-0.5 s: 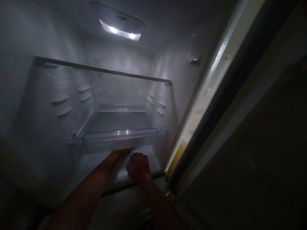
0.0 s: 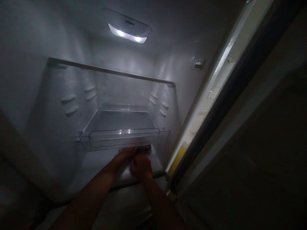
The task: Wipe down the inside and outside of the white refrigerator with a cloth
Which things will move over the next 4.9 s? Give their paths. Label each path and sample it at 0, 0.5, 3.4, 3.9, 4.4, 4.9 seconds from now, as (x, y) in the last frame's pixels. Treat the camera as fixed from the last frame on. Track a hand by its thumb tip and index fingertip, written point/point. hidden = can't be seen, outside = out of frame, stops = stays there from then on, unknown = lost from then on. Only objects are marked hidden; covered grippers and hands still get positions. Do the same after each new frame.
patterned cleaning cloth: hidden hidden hidden hidden (39, 218) (106, 121)
clear plastic fridge drawer: (122, 130) (122, 130) hidden (107, 188) (112, 170) (127, 159)
right hand: (134, 161)/(133, 162) (134, 159)/(134, 161) outside (96, 182)/(116, 174) (125, 162)/(127, 154) (149, 155)/(160, 148)

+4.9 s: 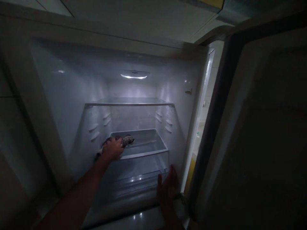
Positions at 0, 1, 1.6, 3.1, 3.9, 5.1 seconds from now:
patterned cleaning cloth: (119, 142) (170, 124) (165, 116) (137, 140) hidden (98, 125)
left hand: (123, 145)/(121, 141) (177, 131)/(173, 122) (171, 113)/(170, 113) (145, 144)/(140, 139) unknown

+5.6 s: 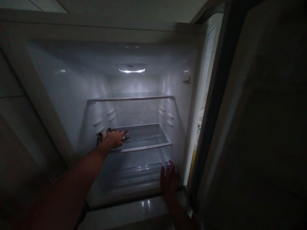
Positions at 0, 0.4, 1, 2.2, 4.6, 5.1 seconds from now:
patterned cleaning cloth: (113, 135) (104, 150) (71, 127) (93, 191) (182, 139) (157, 37)
left hand: (122, 142)/(123, 135) (111, 152)/(118, 147) (87, 144)/(76, 131) (99, 196)/(86, 186) (185, 138)/(191, 132) (147, 42)/(160, 11)

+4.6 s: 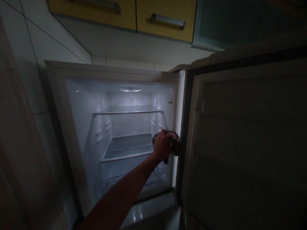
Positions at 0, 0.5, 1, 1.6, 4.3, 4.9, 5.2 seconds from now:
patterned cleaning cloth: (169, 144) (151, 81) (77, 73) (92, 90) (88, 77) (107, 111) (133, 105)
left hand: (171, 143)/(175, 138) (145, 82)/(152, 69) (93, 65)/(71, 51) (93, 70)/(80, 48) (113, 228)/(118, 213) outside/(117, 213) outside/(118, 213)

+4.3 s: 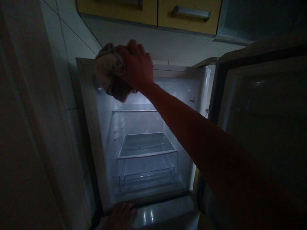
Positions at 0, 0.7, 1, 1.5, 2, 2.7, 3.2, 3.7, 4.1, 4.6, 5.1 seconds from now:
patterned cleaning cloth: (114, 73) (125, 109) (149, 103) (122, 106) (142, 136) (156, 131) (129, 142) (156, 135) (129, 139) (119, 140) (124, 120)
left hand: (130, 225)/(135, 211) (131, 228)/(134, 211) outside/(135, 211) outside/(134, 211) outside/(136, 213) unknown
right hand: (117, 68)/(119, 51) (136, 107)/(140, 106) (150, 104)/(154, 101) (124, 125)/(128, 115) (135, 139)/(142, 133) (156, 131)/(156, 129) (129, 144)/(129, 140) (155, 136)/(156, 133) (123, 141)/(123, 137) (119, 136)/(119, 135) (124, 116)/(125, 115)

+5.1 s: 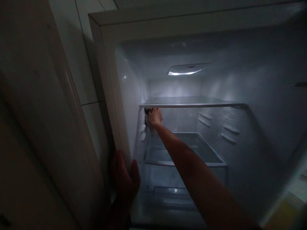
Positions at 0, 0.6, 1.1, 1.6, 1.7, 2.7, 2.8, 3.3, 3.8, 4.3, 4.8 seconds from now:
patterned cleaning cloth: (152, 116) (189, 116) (176, 128) (185, 137) (193, 140) (159, 143) (159, 143) (161, 136) (163, 142) (193, 138) (182, 136)
right hand: (151, 111)/(151, 110) (187, 112)/(187, 111) (175, 129)/(175, 124) (182, 140)/(185, 135) (188, 141)/(193, 137) (151, 151)/(152, 142) (151, 152)/(151, 143) (155, 135)/(152, 130) (152, 147)/(154, 137) (185, 139)/(188, 134) (173, 137)/(175, 133)

